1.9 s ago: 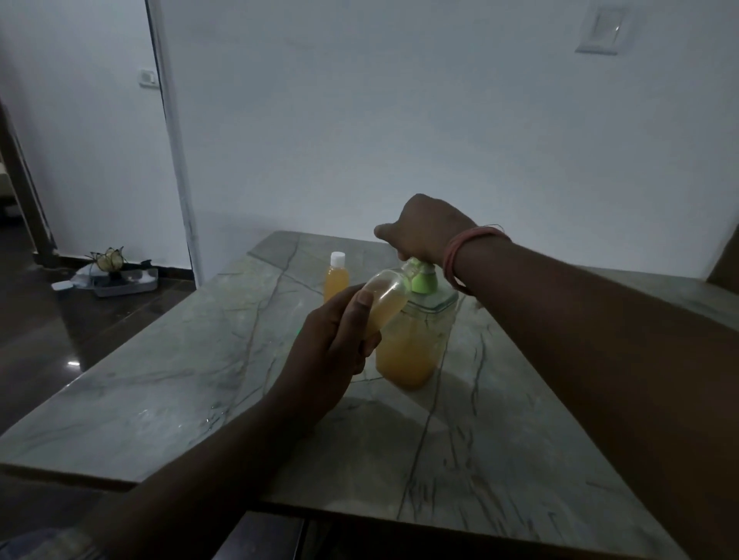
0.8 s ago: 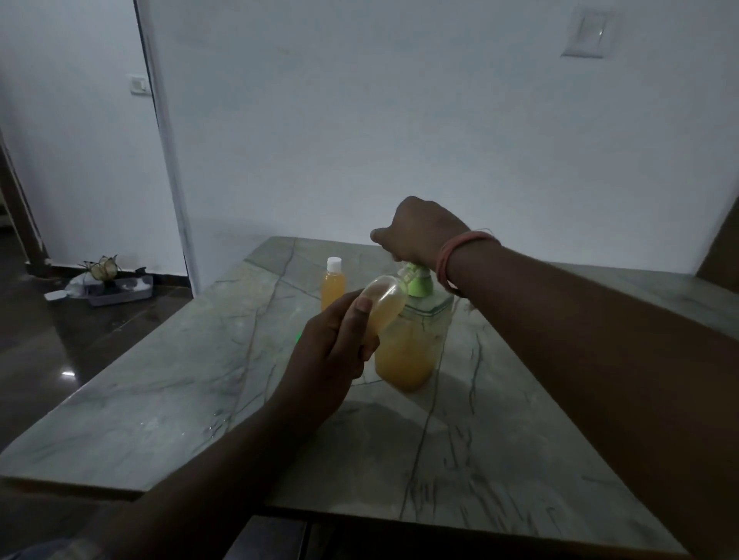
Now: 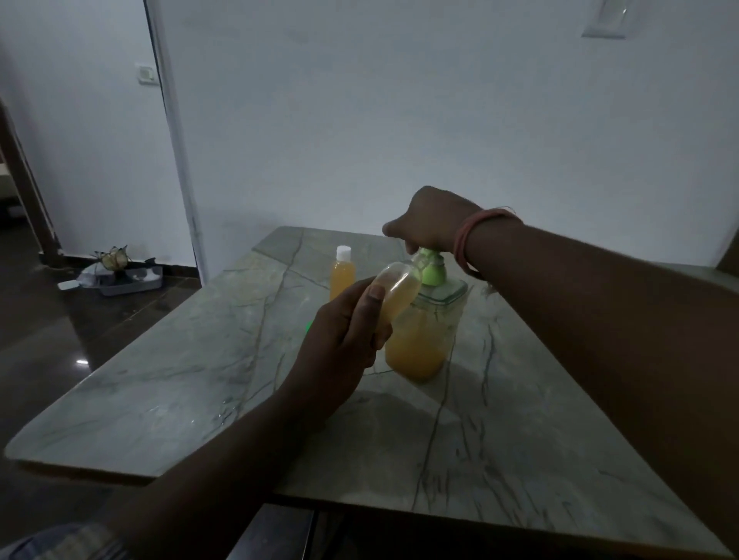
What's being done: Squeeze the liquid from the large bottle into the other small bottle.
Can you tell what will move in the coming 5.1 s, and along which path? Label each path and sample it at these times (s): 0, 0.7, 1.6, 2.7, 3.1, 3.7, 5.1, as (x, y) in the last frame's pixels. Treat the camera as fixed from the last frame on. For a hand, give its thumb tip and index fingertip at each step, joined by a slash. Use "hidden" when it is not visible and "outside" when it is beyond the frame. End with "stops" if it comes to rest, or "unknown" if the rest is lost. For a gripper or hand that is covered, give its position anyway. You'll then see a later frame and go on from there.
right hand: (390, 225)/(408, 240) (384, 226)/(408, 243) (384, 196)/(412, 242) (394, 217)/(408, 243) (394, 219)/(407, 238) (393, 227)/(406, 245) (391, 230)/(408, 242)

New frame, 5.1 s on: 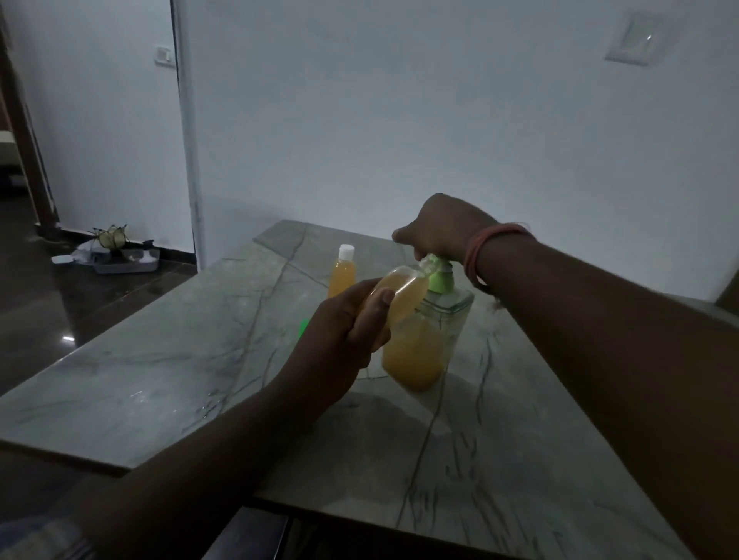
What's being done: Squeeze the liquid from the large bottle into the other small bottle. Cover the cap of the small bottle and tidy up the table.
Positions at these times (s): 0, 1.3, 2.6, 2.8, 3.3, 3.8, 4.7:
small clear bottle (green-capped): (394, 299) (392, 301) (394, 302) (393, 300) (393, 301) (393, 300) (219, 267)
left hand: (392, 295)/(402, 291) (388, 296)/(400, 294) (388, 295)/(403, 295) (390, 296)/(402, 293) (388, 297)/(397, 293) (386, 296)/(407, 291) (218, 276)/(246, 273)
right hand: (397, 234)/(413, 249) (398, 224)/(414, 245) (401, 223)/(414, 250) (399, 229)/(411, 250) (406, 223)/(416, 249) (409, 220)/(415, 246) (295, 302)/(316, 298)

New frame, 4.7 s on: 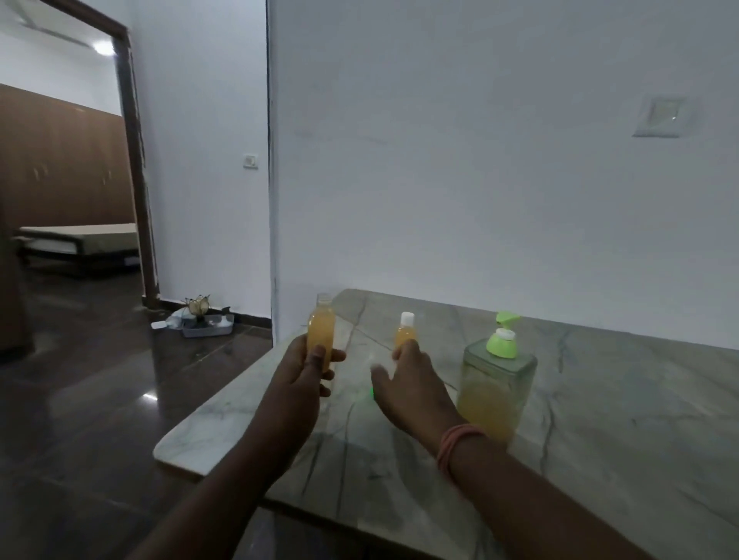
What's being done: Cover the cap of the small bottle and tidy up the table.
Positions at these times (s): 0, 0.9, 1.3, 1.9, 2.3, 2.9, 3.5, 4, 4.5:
small clear bottle (green-capped): (320, 335) (351, 377) (351, 379) (354, 385) (355, 380) (353, 380) (367, 386) (365, 341) (377, 333)
green bottle cap: (374, 393) (373, 327) (363, 341) (369, 346) (365, 345) (373, 353) (382, 380) (365, 319) (379, 313)
left hand: (320, 342)/(337, 339) (353, 380)/(355, 375) (354, 390)/(352, 375) (351, 395)/(351, 367) (349, 398)/(355, 377) (365, 384)/(354, 361) (355, 394)/(351, 383) (371, 348)/(363, 352) (391, 341)/(376, 343)
right hand: (372, 362)/(388, 359) (364, 334)/(375, 326) (359, 350)/(349, 327) (348, 353)/(366, 347) (358, 355)/(350, 326) (344, 351)/(375, 356) (369, 348)/(396, 373) (391, 353)/(411, 366) (439, 397)/(455, 433)

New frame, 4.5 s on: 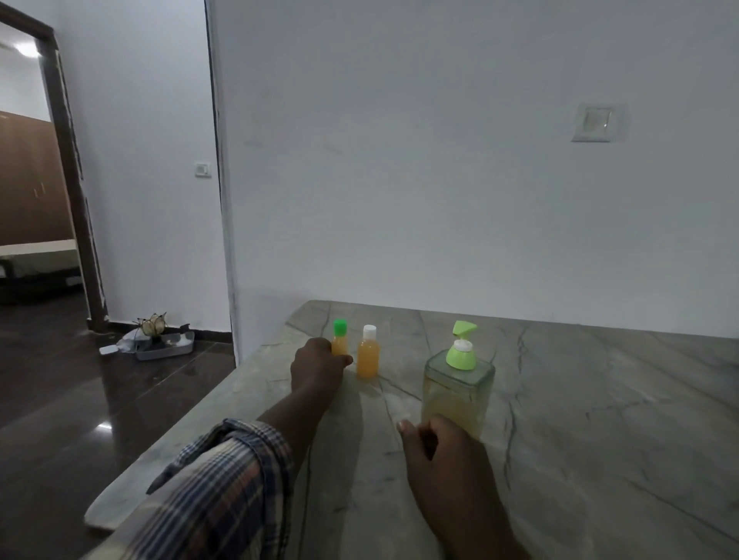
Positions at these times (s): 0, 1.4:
large bottle with green pump: (456, 398) (427, 352)
left hand: (353, 356)/(338, 358) (417, 349)/(409, 330)
right hand: (400, 415)/(418, 451) (432, 362)/(443, 329)

